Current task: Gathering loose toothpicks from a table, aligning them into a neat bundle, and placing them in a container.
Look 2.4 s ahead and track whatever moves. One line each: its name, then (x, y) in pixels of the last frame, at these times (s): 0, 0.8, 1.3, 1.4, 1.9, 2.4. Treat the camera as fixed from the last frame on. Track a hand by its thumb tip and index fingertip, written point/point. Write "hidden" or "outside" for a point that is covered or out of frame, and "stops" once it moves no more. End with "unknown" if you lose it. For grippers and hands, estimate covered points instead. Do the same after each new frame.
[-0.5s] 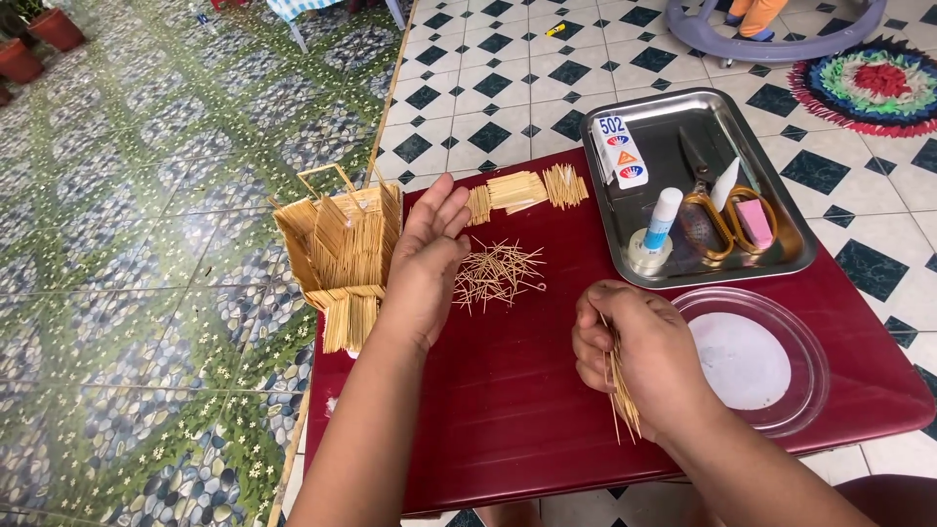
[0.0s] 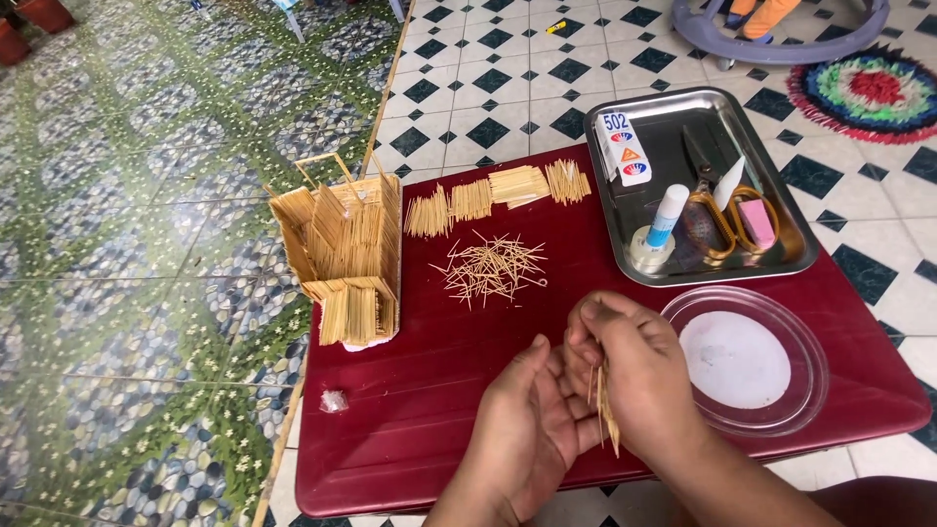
bundle of toothpicks: (606, 403) (552, 413) (551, 397) (551, 394) (551, 380) (698, 323)
left hand: (545, 339)/(593, 352) (554, 366)/(584, 364) (551, 368)/(572, 353) (549, 366)/(574, 344) (528, 347)/(548, 343) (663, 306)/(689, 287)
right hand: (584, 308)/(580, 345) (549, 359)/(540, 381) (532, 377)/(525, 382) (531, 382)/(519, 386) (618, 326)/(596, 314) (825, 231)/(787, 246)

